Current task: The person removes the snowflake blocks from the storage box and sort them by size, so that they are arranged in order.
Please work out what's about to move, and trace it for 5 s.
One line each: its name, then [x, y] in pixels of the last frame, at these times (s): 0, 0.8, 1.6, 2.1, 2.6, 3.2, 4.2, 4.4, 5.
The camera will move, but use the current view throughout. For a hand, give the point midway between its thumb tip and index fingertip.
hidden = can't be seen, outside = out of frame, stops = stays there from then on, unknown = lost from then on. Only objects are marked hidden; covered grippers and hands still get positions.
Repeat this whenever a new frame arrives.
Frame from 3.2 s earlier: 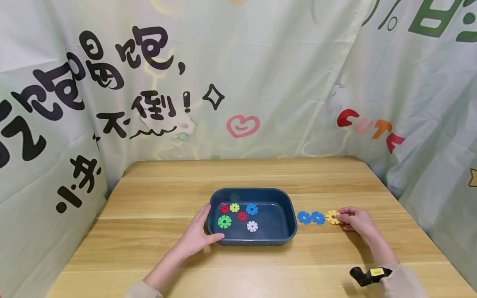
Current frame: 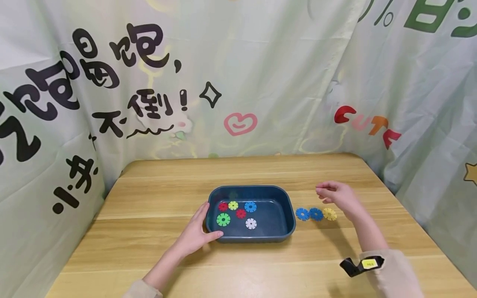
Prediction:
large green snowflake block: [223, 219] [223, 219] [223, 219] [223, 220] [223, 221] [224, 220] [242, 202] [253, 195] [302, 183]
right hand: [321, 189] [251, 196] [231, 215] [227, 218] [227, 223] [229, 218] [249, 199] [260, 192] [311, 183]

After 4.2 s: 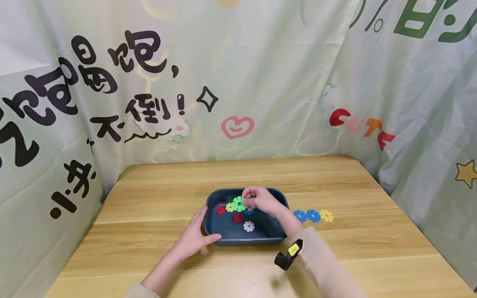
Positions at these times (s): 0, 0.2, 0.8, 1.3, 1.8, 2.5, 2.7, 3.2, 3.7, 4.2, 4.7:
large green snowflake block: [239, 204] [250, 197] [298, 185] [331, 191] [344, 205] [344, 213] [342, 213] stops
right hand: [246, 201] [257, 194] [307, 184] [341, 191] [354, 206] [352, 214] stops

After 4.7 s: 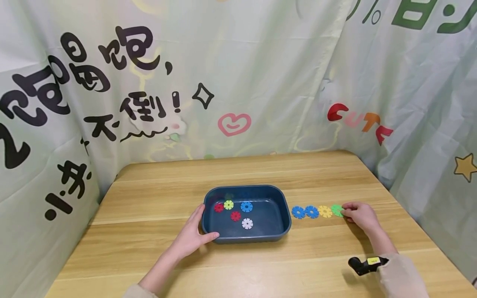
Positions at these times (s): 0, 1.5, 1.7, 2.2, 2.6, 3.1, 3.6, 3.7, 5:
right hand: [348, 211] [333, 185] [325, 180] [292, 181] [265, 189] [255, 199] [253, 206] [252, 207] [249, 211]

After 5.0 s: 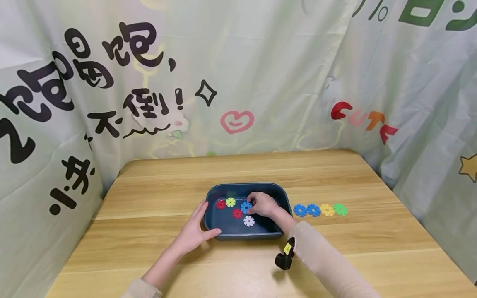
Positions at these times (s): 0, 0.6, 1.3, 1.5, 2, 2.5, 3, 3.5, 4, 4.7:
large blue snowflake block: [247, 208] [245, 208] [248, 196] [250, 193] [266, 188] [300, 186] [335, 194] [354, 199] [360, 206] [355, 210]
right hand: [251, 209] [249, 206] [253, 194] [256, 191] [273, 186] [309, 186] [344, 194] [364, 199] [369, 207] [363, 211]

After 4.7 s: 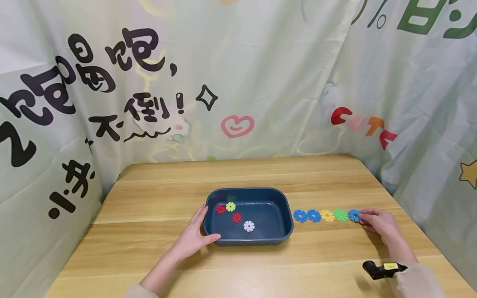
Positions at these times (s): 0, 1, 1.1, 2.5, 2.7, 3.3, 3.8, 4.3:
right hand: [364, 216] [365, 217] [365, 217] [364, 208] [358, 201] [332, 186] [301, 183] [270, 195]

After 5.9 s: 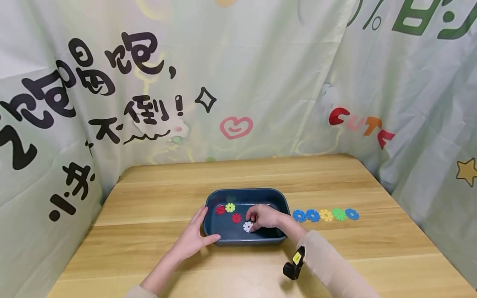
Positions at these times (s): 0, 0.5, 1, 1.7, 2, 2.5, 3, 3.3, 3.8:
small white snowflake block: [248, 226] [249, 226] [247, 224] [248, 206] [251, 201] [263, 196] [291, 191] [311, 191] [336, 198]
right hand: [252, 227] [253, 227] [252, 223] [253, 205] [257, 201] [271, 196] [299, 192] [319, 192] [345, 198]

